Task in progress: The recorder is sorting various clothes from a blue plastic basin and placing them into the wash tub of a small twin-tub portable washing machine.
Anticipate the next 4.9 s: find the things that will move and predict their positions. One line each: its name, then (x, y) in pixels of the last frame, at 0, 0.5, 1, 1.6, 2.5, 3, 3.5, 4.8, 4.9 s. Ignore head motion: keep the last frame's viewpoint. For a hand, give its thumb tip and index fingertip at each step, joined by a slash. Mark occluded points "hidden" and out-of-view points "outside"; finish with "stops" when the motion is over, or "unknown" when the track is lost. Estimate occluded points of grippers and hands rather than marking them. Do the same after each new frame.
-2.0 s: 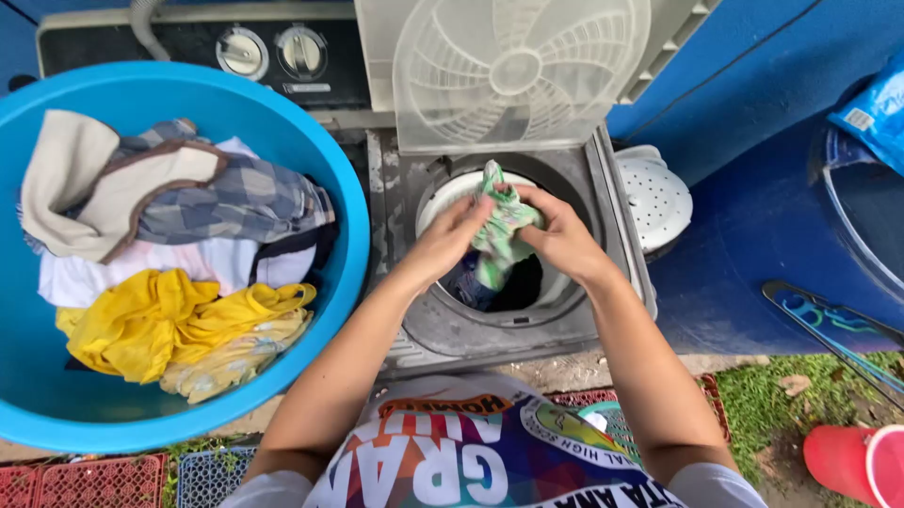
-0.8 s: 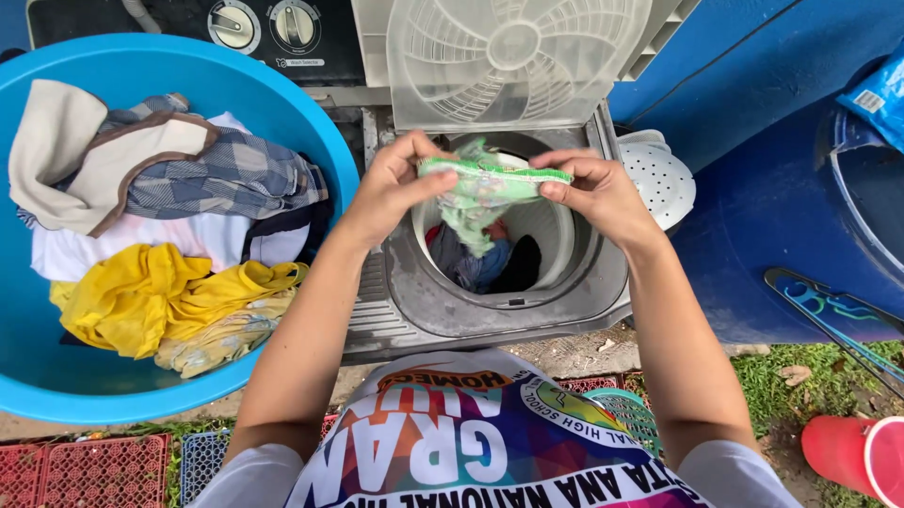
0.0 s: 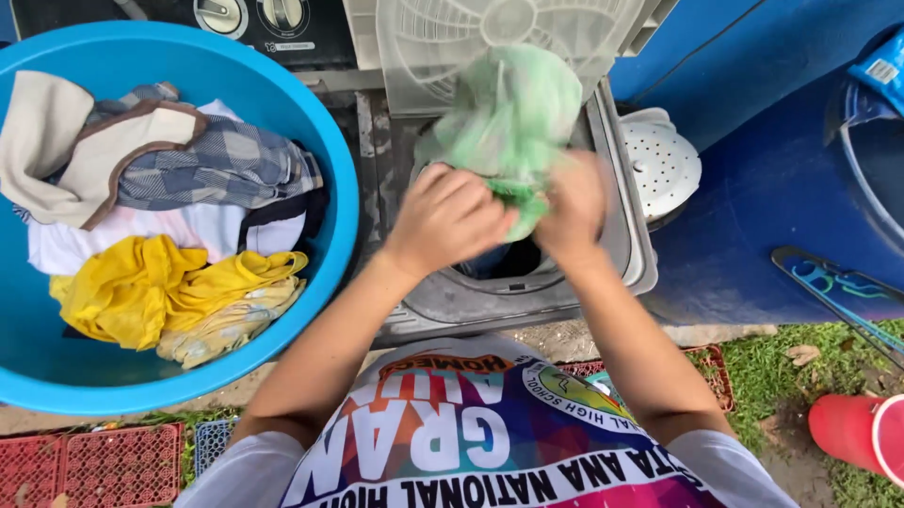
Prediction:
green patterned garment: (508, 130) (486, 184) (474, 195) (136, 196) (176, 272) stops
plain light blue garment: (484, 245) (484, 245) (484, 245) (484, 245) (457, 281) (461, 190) (460, 186) (497, 189) (478, 202)
left hand: (513, 218)/(492, 214) (471, 159)/(447, 101) (493, 245)/(446, 174) (132, 217)/(85, 178) (292, 259)/(280, 227) (463, 183)/(457, 168) (455, 157)/(453, 156) (443, 173)/(436, 175) (429, 171)/(427, 173)
right hand: (534, 180)/(536, 155) (522, 160)/(514, 128) (488, 161)/(483, 140) (492, 169)/(498, 159) (474, 266)/(472, 263) (460, 204)/(454, 189) (481, 179)/(476, 180) (580, 147)/(576, 153) (540, 192)/(563, 213)

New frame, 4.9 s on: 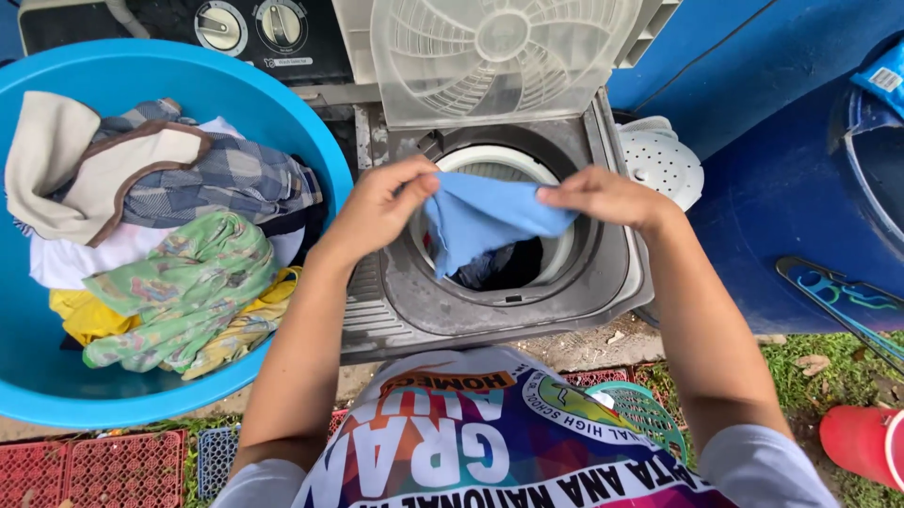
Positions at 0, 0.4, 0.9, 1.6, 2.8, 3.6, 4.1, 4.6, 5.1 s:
plain light blue garment: (487, 214) (482, 213) (488, 225) (436, 156) (148, 271) stops
black garment: (520, 262) (520, 262) (520, 262) (520, 262) (471, 257) (472, 170) (454, 165) (457, 187) (510, 223)
left hand: (439, 185)/(437, 186) (440, 199)/(419, 187) (426, 206)/(413, 196) (343, 229)/(319, 172) (425, 255)/(424, 223) (430, 156)/(434, 141) (443, 150)/(422, 138) (435, 167)/(412, 164) (497, 264)/(483, 200)
right hand: (551, 202)/(573, 222) (577, 203)/(569, 165) (558, 203)/(544, 192) (481, 115)/(494, 67) (470, 226)/(481, 236) (517, 198)/(513, 178) (466, 259)/(470, 214) (482, 224)/(488, 204) (530, 187)/(527, 180)

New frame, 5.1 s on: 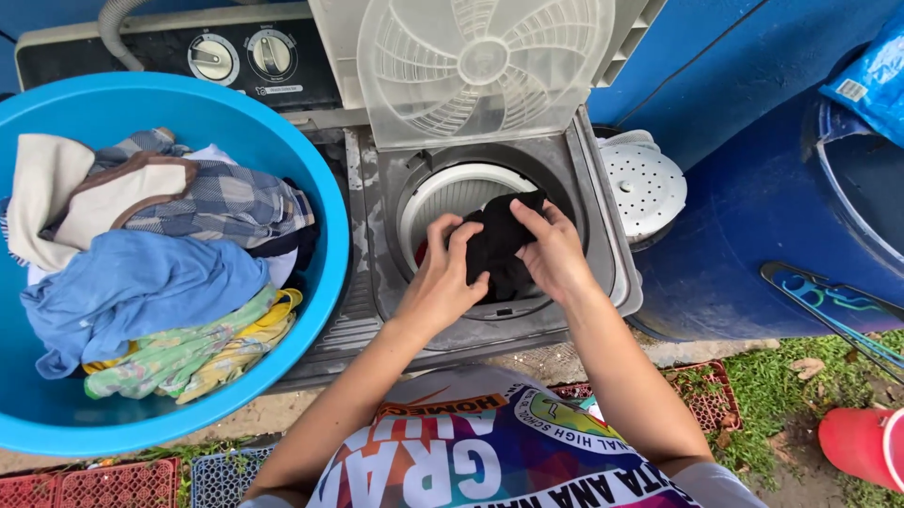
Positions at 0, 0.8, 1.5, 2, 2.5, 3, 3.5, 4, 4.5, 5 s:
black garment: (501, 240) (472, 253) (482, 257) (242, 190) (143, 216) (165, 200) stops
blue shirt with pink stripes: (451, 268) (451, 268) (451, 268) (451, 268) (451, 268) (441, 256) (417, 253) (462, 214) (517, 239) (495, 242)
left hand: (490, 280)/(474, 217) (437, 218)/(451, 193) (458, 252)/(442, 197) (159, 147)/(74, 106) (211, 248)/(155, 219) (374, 298)/(372, 274) (409, 259)/(410, 243) (468, 216)/(457, 200) (460, 245)/(483, 240) (444, 219)/(448, 211)
right hand: (520, 203)/(518, 196) (505, 254)/(495, 216) (540, 203)/(527, 189) (474, 181)/(481, 140) (483, 275)/(480, 255) (473, 301)/(452, 292) (436, 271)/(452, 275) (480, 228)/(475, 208) (553, 195)/(541, 188) (562, 209)/(539, 206)

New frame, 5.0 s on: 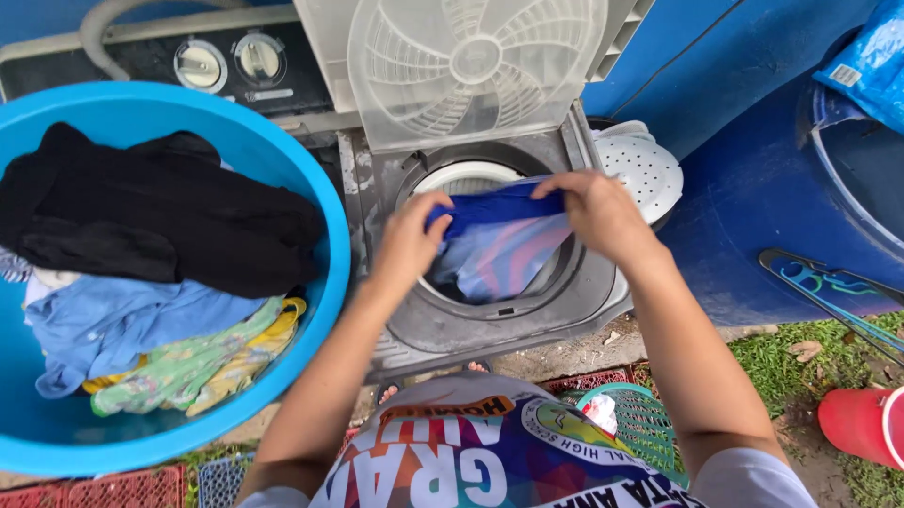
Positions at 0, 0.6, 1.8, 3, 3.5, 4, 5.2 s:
blue shirt with pink stripes: (501, 237) (456, 229) (111, 297) (110, 249) stops
small gray garment: (490, 270) (490, 270) (490, 270) (452, 215) (166, 139) (123, 204) (219, 247)
large blue-gray sweatshirt: (435, 253) (435, 253) (435, 253) (435, 253) (435, 253) (435, 253) (458, 182)
left hand: (443, 214)/(447, 205) (403, 214)/(398, 202) (73, 258)/(38, 254) (461, 233)/(442, 188) (219, 168)/(139, 129) (170, 272)/(54, 239) (427, 201)/(400, 175)
right hand: (563, 200)/(540, 198) (543, 201)/(517, 193) (483, 244)/(486, 228) (453, 207)/(452, 206) (496, 186)/(494, 181) (492, 260)/(497, 249) (501, 182)/(495, 165)

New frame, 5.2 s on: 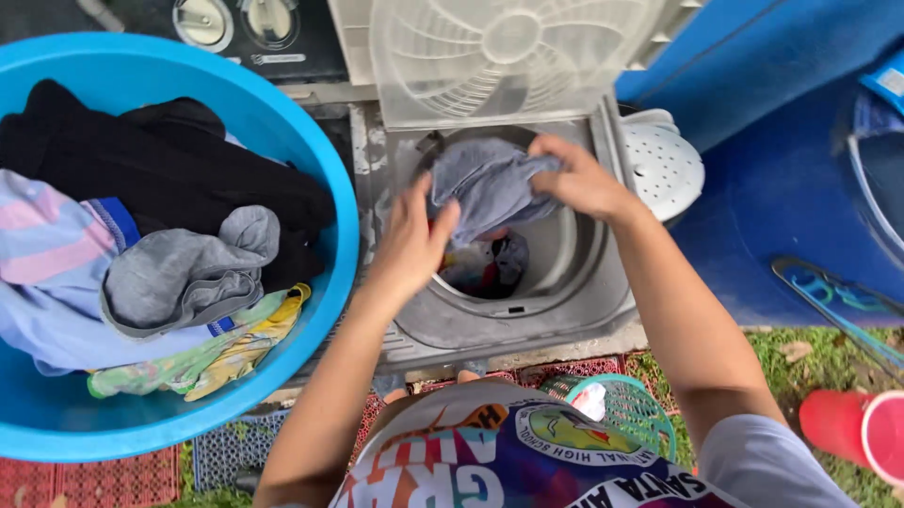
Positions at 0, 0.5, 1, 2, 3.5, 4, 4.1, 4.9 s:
large blue-gray sweatshirt: (487, 186) (517, 242) (510, 272) (585, 188) (151, 266) (137, 311) (134, 319) (115, 375)
gray garment with navy trim: (510, 257) (510, 257) (510, 257) (510, 257) (510, 257) (510, 257) (510, 257) (497, 237)
left hand: (453, 209)/(423, 175) (514, 210)/(512, 181) (516, 244)/(545, 194) (494, 182)/(470, 170) (59, 226)/outside unknown
right hand: (533, 187)/(527, 168) (543, 247)/(538, 172) (551, 184)/(509, 179) (673, 149)/(695, 142) (521, 180)/(516, 176) (493, 235)/(499, 221) (496, 244)/(502, 229) (418, 232)/(417, 223)

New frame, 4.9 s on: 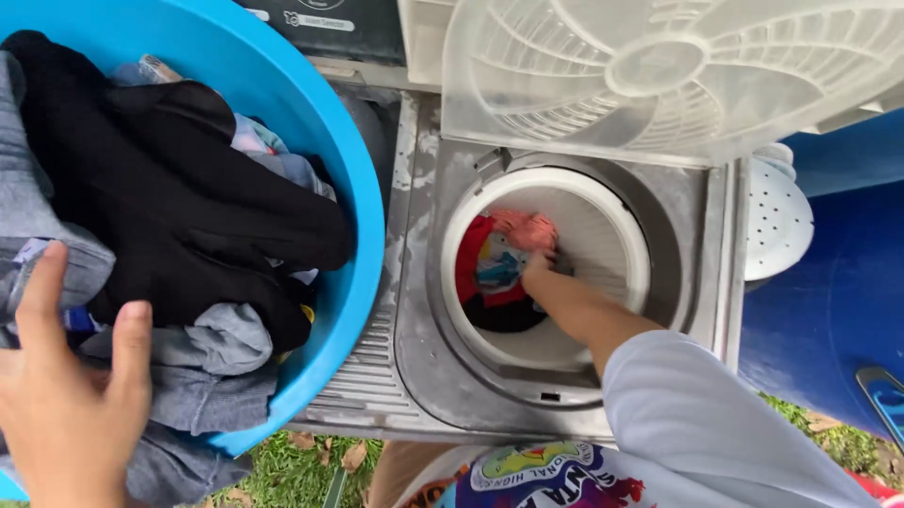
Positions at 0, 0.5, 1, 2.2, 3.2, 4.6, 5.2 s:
large blue-gray sweatshirt: (99, 360) (15, 259) (87, 288) stops
gray garment with navy trim: (557, 265) (563, 269) (534, 279) (653, 320) (613, 327) (690, 329) (692, 397)
blue plastic basin: (127, 233) (106, 228) (139, 264) stops
left hand: (141, 319)/(55, 279) (192, 310)/(133, 260) (305, 353)/(273, 298) (657, 264)/(628, 235) (670, 304)/(653, 291) (619, 341)/(588, 282) (632, 385)/(611, 243)
right hand: (461, 225)/(460, 211) (453, 211)/(457, 196) (511, 251)/(519, 228) (660, 306)/(697, 245) (634, 313)/(622, 288) (848, 270)/(853, 239) (714, 311)/(692, 312)

